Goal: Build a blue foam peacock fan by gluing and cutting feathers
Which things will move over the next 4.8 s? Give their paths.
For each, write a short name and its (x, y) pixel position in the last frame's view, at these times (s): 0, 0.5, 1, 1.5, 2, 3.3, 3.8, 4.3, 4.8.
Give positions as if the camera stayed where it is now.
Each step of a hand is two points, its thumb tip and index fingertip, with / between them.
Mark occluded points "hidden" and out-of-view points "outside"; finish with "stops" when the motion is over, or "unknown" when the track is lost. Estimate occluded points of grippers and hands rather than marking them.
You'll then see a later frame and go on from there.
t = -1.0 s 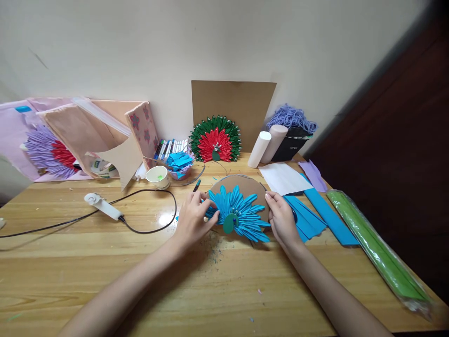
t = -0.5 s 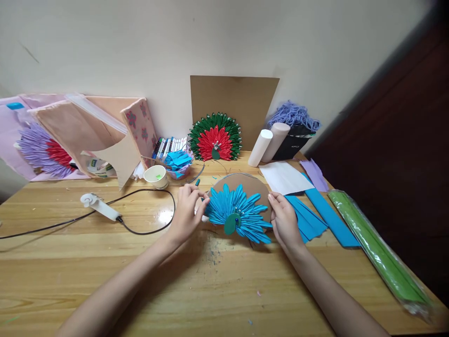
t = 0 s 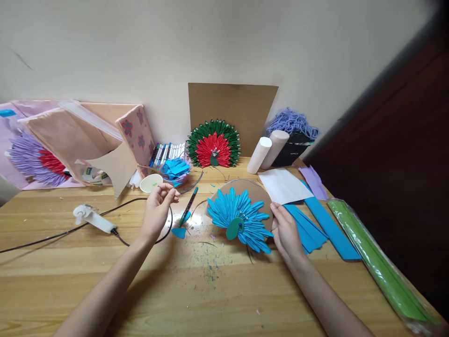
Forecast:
blue peacock fan on round cardboard: (240, 214) (233, 220) (235, 219) (236, 218) (234, 220) (234, 220) (233, 220) (235, 218) (237, 218)
left hand: (177, 188)/(175, 190) (208, 212)/(205, 223) (204, 214)/(204, 212) (203, 217)/(206, 217) (203, 222)/(205, 225) (202, 221)/(205, 220) (205, 218)/(204, 212) (200, 209)/(201, 210) (200, 208)/(203, 207)
right hand: (271, 204)/(269, 203) (261, 208)/(260, 208) (264, 208)/(262, 206) (263, 208)/(262, 207) (261, 208)/(261, 208) (262, 208)/(261, 208) (261, 209)/(260, 208) (263, 208)/(262, 207) (264, 207)/(264, 207)

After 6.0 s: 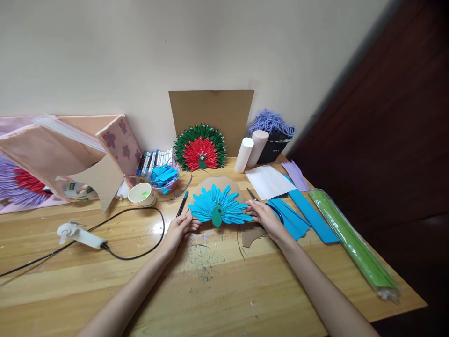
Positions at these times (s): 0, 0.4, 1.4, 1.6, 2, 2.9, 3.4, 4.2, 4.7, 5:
blue peacock fan on round cardboard: (218, 201) (229, 213) (215, 214) (215, 219) (217, 219) (209, 223) stops
small blue feather piece: hidden hidden (170, 241) (170, 241) (175, 240) (183, 233) stops
left hand: (195, 216)/(198, 221) (195, 215)/(198, 221) (161, 239)/(167, 245) (162, 241)/(167, 250) (177, 226)/(177, 225) (181, 236)/(183, 232) (186, 234)/(186, 230) (183, 233)/(181, 227) stops
right hand: (248, 201)/(244, 204) (251, 202)/(248, 202) (229, 197)/(228, 199) (225, 199)/(224, 200) (226, 199)/(224, 202) (183, 228)/(185, 229) (185, 231)/(183, 234) (188, 235)/(185, 237) (186, 237)/(187, 238) (189, 239)/(189, 239)

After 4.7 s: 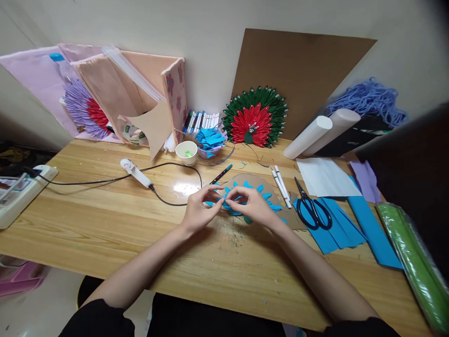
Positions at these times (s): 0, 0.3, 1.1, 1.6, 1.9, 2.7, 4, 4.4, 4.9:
left hand: (225, 201)/(225, 189) (226, 201)/(224, 192) (224, 197)/(223, 194) (224, 200)/(227, 198) (224, 200)/(226, 199) (224, 200)/(222, 200) (226, 200)/(225, 198) (229, 203)/(229, 207) (226, 202)/(229, 208)

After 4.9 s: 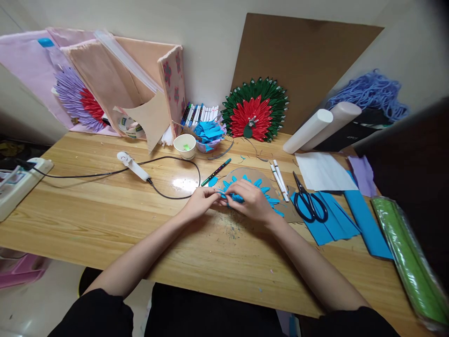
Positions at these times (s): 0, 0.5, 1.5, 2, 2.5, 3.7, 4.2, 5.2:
left hand: (224, 196)/(227, 201) (226, 193)/(228, 200) (226, 193)/(225, 197) (226, 195)/(224, 199) (225, 195)/(226, 203) (223, 196)/(224, 196) (220, 192)/(219, 193) (226, 194)/(224, 197)

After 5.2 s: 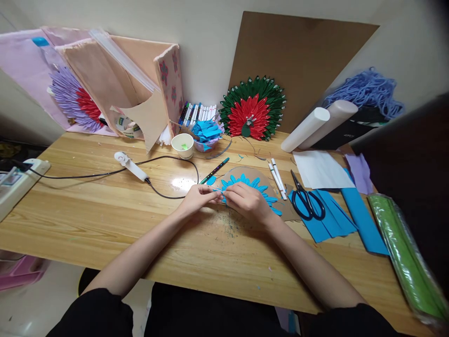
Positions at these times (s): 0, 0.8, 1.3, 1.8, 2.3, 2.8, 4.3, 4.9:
right hand: (225, 199)/(223, 202) (228, 197)/(227, 198) (229, 193)/(227, 188) (227, 189)/(226, 188) (225, 191)/(227, 191) (225, 190)/(227, 193) (224, 188)/(227, 192) (223, 188)/(226, 196)

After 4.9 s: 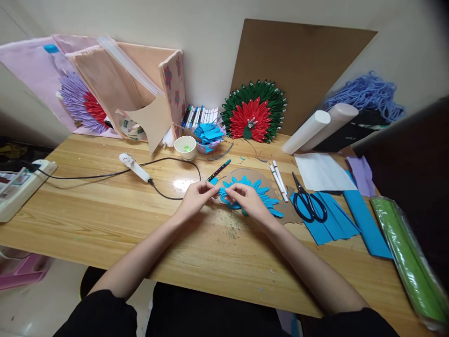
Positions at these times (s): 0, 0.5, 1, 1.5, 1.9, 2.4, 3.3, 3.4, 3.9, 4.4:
small blue feather piece: (222, 190) (186, 195) (148, 203) (139, 205) (145, 201) (145, 200) (127, 193) (123, 192) stops
white hot glue gun: (135, 168) (135, 168) (135, 168) (135, 168) (135, 168) (135, 168) (132, 168) (131, 167) (142, 188) (141, 188)
left hand: (221, 188)/(218, 194) (183, 192)/(185, 193) (144, 201)/(149, 201) (137, 202)/(142, 204) (142, 199)/(147, 200) (144, 201)/(148, 201) (119, 193)/(127, 195) (114, 193)/(121, 195) stops
right hand: (225, 189)/(228, 197) (193, 198)/(194, 194) (155, 205)/(154, 204) (146, 207)/(140, 206) (152, 202)/(149, 203) (151, 201)/(152, 202) (130, 176)/(134, 171) (127, 174)/(132, 174) (140, 196)/(145, 202) (139, 199)/(143, 203)

